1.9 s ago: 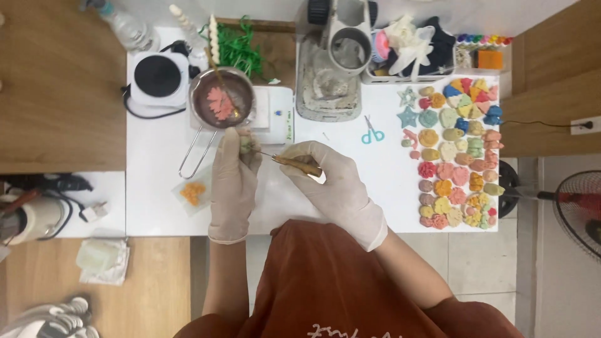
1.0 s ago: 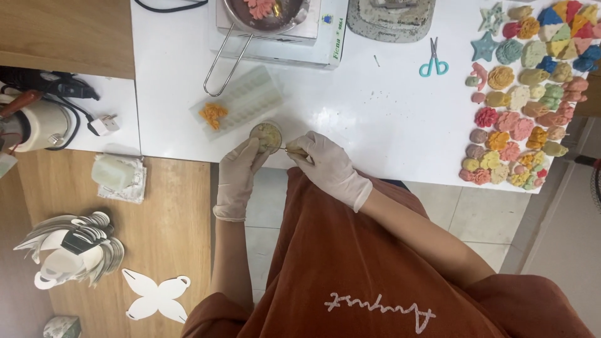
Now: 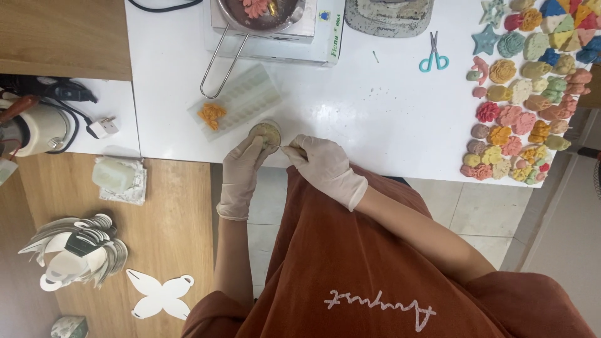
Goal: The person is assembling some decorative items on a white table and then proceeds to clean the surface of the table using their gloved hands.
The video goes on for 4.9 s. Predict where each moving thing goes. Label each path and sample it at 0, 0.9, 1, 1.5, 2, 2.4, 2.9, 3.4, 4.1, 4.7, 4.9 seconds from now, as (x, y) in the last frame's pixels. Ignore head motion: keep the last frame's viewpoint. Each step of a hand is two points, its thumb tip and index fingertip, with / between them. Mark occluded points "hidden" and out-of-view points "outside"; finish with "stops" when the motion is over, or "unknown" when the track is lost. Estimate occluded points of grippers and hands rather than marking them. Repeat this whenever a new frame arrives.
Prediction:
wooden-handled awl: (292, 149) (296, 141) (296, 141) (303, 142) (301, 142) (300, 143) (300, 146) (294, 146) (301, 147) stops
left hand: (258, 139)/(264, 130) (241, 136)/(251, 130) stops
right hand: (285, 150)/(297, 151) (293, 143)/(298, 143) (295, 143)/(300, 142) (301, 142)/(308, 140) (299, 142)/(303, 139) (298, 144)/(300, 141) (302, 149)/(305, 143) (295, 149)/(296, 142) (303, 150)/(305, 143) (300, 143)/(305, 143) (303, 143)/(307, 147)

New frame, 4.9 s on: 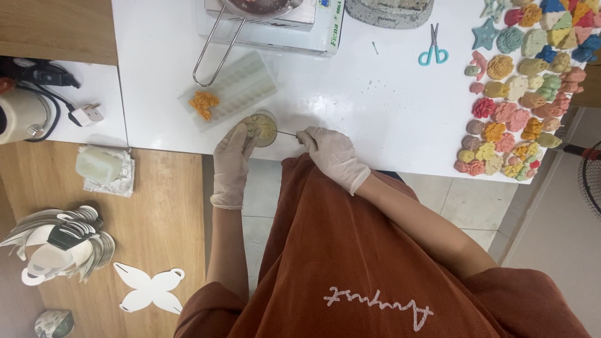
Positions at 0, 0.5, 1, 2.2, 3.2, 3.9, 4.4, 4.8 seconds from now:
wooden-handled awl: (299, 137) (299, 142) (288, 145) (283, 140) (285, 142) (307, 133) (295, 135) (287, 140)
small green wax pieces: (251, 130) (251, 131) (257, 132) (265, 133) (256, 129) (260, 137) (253, 151) (249, 174)
left hand: (240, 129)/(247, 122) (240, 130)/(247, 127) (246, 129)/(254, 129) (258, 130)/(267, 130) (244, 124)/(254, 114) (242, 120)/(265, 118) (244, 140)/(255, 136) (238, 170)/(251, 158)
right hand: (300, 135)/(305, 139) (297, 144)/(299, 138) (287, 150)/(292, 138) (278, 142)/(291, 138) (284, 146)/(299, 142) (313, 135)/(307, 134) (298, 135)/(294, 134) (282, 146)/(285, 139)

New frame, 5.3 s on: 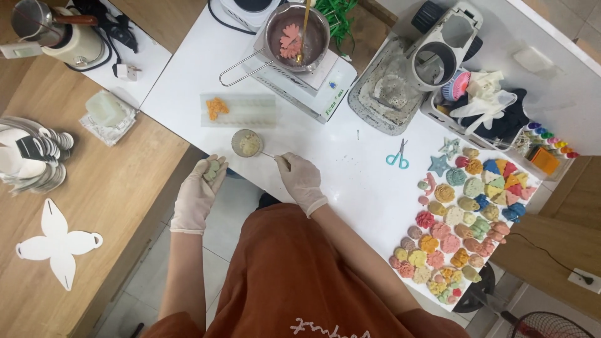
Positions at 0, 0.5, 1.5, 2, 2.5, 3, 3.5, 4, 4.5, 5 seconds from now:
wooden-handled awl: (277, 158) (288, 156) (298, 156) (293, 151) (293, 150) (293, 146) stops
small green wax pieces: (212, 170) hidden hidden (257, 93) (257, 94) (241, 94) (188, 71) stops
translucent silicone mold tray: (239, 111) (239, 111) (239, 111) (239, 111) (260, 99) (250, 94) (198, 69) (200, 79) stops
orange wax flower: (217, 108) (217, 108) (217, 108) (219, 105) (222, 103) (224, 101) (181, 88) (181, 93) (175, 95) (177, 99)
left hand: (204, 161)/(216, 158) (227, 122)/(228, 115) (250, 93)/(249, 86) (251, 98)/(260, 81) (242, 128)/(254, 82) (231, 120)/(229, 76) (199, 101)/(167, 63) (177, 93)/(179, 79) (169, 94)/(166, 83) (171, 104)/(170, 90)
right hand: (276, 159)/(281, 162) (290, 157)/(292, 157) (300, 157)/(299, 161) (295, 152)/(294, 156) (296, 151)/(295, 154) (295, 147)/(294, 150) stops

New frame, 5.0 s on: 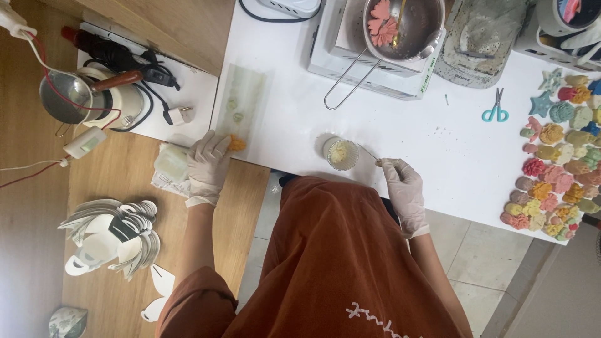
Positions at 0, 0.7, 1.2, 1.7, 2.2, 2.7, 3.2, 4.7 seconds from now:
wooden-handled awl: (378, 161) (378, 162) (378, 162) (378, 162) (382, 163) (376, 168) (390, 189) (443, 182)
frosted cup with wax shavings: (340, 153) (340, 153) (340, 153) (340, 153) (340, 153) (340, 153) (344, 158) (241, 35)
left hand: (229, 150)/(228, 139) (241, 154)/(232, 133) (251, 122)/(220, 105) (237, 105)/(227, 104) (237, 120)/(221, 107) (321, 174)/(306, 126) (351, 175)/(346, 133) (221, 28)/(239, 13)
right hand: (385, 163)/(378, 164) (385, 164)/(379, 165) (386, 164)/(378, 165) (385, 165)/(379, 165) (391, 166)/(384, 166) (378, 171)/(376, 170) (394, 191)/(394, 194) (446, 190)/(430, 183)

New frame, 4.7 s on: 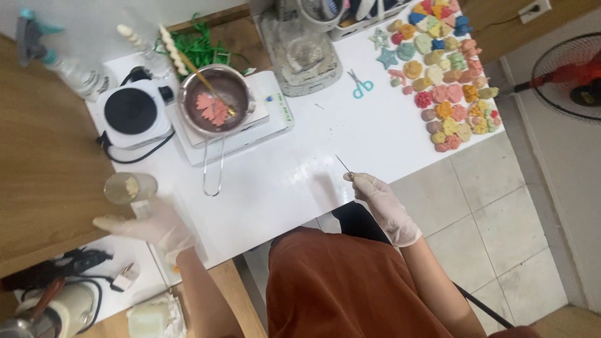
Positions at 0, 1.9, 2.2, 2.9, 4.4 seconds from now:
wooden-handled awl: (350, 174) hidden hidden (408, 43) (448, 29)
small teal scissors: (361, 85) (361, 85) (361, 85) (361, 85) (400, 130)
right hand: (356, 178)/(345, 180) outside outside (381, 60)/(377, 58) (418, 135)/(411, 125)

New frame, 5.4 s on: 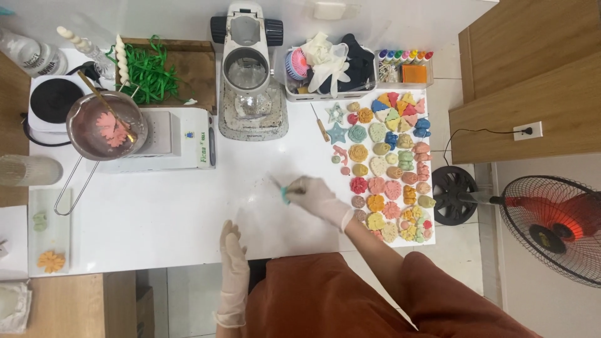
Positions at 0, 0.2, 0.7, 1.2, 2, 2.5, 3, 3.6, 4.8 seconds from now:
small teal scissors: (283, 192) (314, 138) (309, 116) (314, 113) stops
left hand: (230, 236)/(227, 220) (212, 248)/(213, 242) (206, 256)/(208, 252) (208, 257)/(212, 251) (211, 270)/(218, 261) (231, 290)/(238, 284) (230, 304)/(237, 297) (219, 322)/(226, 315) (221, 321)/(229, 314)
right hand: (287, 198)/(288, 196) (306, 145)/(318, 140) (307, 123)/(318, 120) (262, 118)/(267, 112) (303, 118)/(311, 116) (287, 152)/(289, 134) (291, 157)/(289, 142) (290, 159)/(295, 139) (268, 199)/(274, 171)

